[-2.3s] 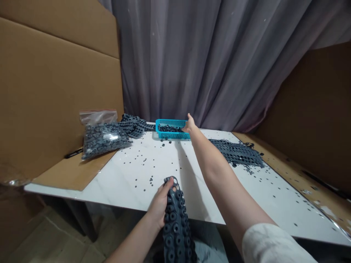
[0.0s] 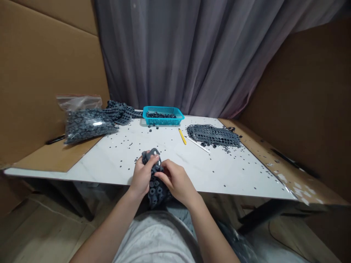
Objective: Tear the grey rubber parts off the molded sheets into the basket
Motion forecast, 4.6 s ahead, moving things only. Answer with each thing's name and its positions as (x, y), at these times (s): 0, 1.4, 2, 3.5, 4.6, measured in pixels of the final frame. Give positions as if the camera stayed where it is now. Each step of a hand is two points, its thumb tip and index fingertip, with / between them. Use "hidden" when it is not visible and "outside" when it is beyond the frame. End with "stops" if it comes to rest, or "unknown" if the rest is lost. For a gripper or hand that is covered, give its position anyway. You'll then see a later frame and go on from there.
grey molded rubber sheet: (155, 183) (149, 189) (150, 189) (158, 183) (162, 194)
left hand: (159, 155)/(155, 157) (149, 154)/(147, 162) (149, 156)/(149, 162) (155, 157)/(155, 166) (157, 162)/(155, 171)
right hand: (157, 173)/(161, 172) (185, 159)/(182, 165) (170, 166)/(170, 170) (183, 162)/(174, 168) (175, 162)/(172, 171)

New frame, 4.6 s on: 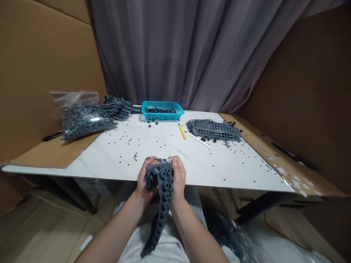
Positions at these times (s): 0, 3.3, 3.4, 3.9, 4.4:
grey molded rubber sheet: (161, 188) (152, 196) (151, 194) (147, 199) (157, 205)
left hand: (156, 157)/(154, 167) (148, 166)/(141, 178) (148, 166)/(141, 179) (145, 169)/(139, 180) unknown

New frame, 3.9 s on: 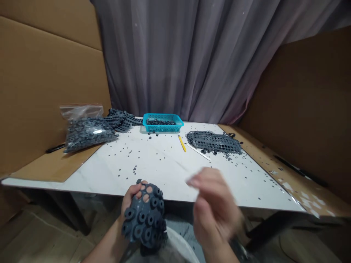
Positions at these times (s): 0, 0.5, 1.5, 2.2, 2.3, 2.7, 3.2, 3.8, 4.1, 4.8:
grey molded rubber sheet: (145, 218) (156, 225) (165, 190) (160, 191) (160, 191) (163, 199) (154, 194) (157, 197) (158, 204) (150, 195)
right hand: (180, 197)/(179, 185) (180, 220)/(178, 205) (155, 216)/(163, 200) (178, 160)/(176, 174) (179, 160)/(176, 174) (159, 187)/(167, 190) (172, 163)/(171, 177) (179, 171)/(177, 165) (165, 175)/(168, 182) (185, 154)/(183, 166)

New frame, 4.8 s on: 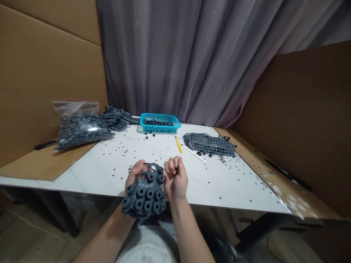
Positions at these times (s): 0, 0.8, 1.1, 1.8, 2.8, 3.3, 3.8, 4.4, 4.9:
grey molded rubber sheet: (145, 195) (152, 212) (144, 238) hidden (157, 206) (158, 202) (156, 203) (155, 188) (154, 188)
left hand: (145, 161)/(139, 172) (146, 201)/(148, 213) (147, 217)/(147, 211) unknown
right hand: (181, 155)/(179, 167) (150, 205)/(162, 201) (149, 210)/(162, 216) (172, 174)/(169, 190) (160, 191)/(162, 192) (150, 207)/(163, 199) (154, 185)/(162, 195) (169, 163)/(161, 170) (181, 156)/(177, 167)

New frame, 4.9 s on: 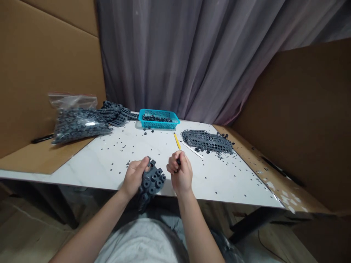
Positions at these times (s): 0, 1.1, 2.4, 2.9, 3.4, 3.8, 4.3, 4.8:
grey molded rubber sheet: (151, 183) (145, 182) (146, 189) (151, 197) (147, 184) (157, 186) (159, 188) (147, 183)
left hand: (148, 158)/(143, 174) (144, 157)/(141, 173) (148, 167)/(144, 179) (157, 170)/(149, 189) unknown
right hand: (178, 152)/(174, 163) (172, 151)/(170, 155) (155, 165)/(156, 175) (151, 182)/(160, 179) (170, 156)/(165, 170) (171, 157)/(168, 157) (155, 173)/(162, 172) (165, 157)/(166, 167)

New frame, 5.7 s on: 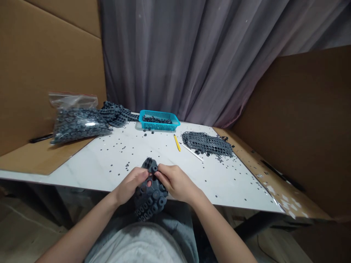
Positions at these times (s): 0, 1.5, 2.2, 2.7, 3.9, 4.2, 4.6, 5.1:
grey molded rubber sheet: (150, 193) (154, 95) (167, 110) (159, 108) (163, 111) (164, 111) stops
left hand: (150, 171)/(151, 186) (153, 80)/(152, 88) (168, 108)/(163, 110) (166, 94)/(163, 104) (168, 98)/(161, 106) unknown
right hand: (156, 174)/(158, 182) (174, 99)/(168, 102) (165, 104)/(173, 109) (175, 93)/(174, 104) (171, 98)/(173, 106) (176, 94)/(175, 104) (170, 100)/(169, 105) (167, 100)/(169, 107)

